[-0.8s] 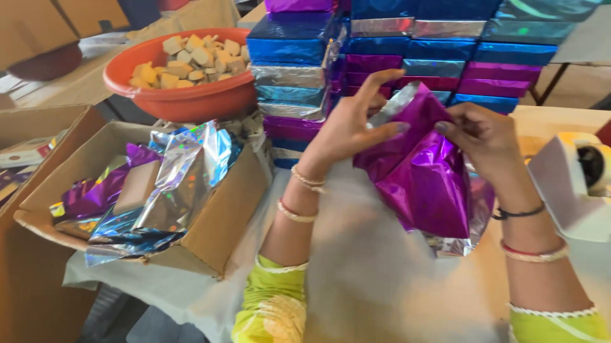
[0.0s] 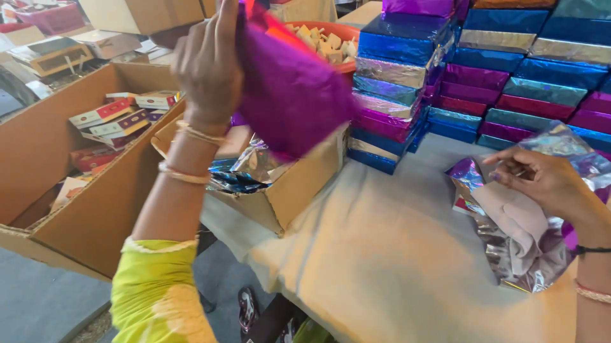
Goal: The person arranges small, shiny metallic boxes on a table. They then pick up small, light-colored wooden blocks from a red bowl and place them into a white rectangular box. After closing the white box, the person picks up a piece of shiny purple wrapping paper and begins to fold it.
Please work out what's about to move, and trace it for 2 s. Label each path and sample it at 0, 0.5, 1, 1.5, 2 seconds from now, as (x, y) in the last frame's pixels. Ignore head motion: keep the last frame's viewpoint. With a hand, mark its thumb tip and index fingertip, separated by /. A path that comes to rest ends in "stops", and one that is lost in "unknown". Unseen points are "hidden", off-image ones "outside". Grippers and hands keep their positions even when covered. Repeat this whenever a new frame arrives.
shiny purple wrapping sheet: (291, 91) (235, 106) (237, 140) (229, 133) (234, 130)
left hand: (218, 31)/outside (184, 65)/(185, 57) (216, 125)/(214, 118) (245, 144)/(237, 130) (232, 164)/(239, 135)
right hand: (495, 176)/(489, 162) (496, 180)/(490, 169) (500, 187)/(491, 172) (495, 205)/(492, 193) (499, 205)/(495, 193)

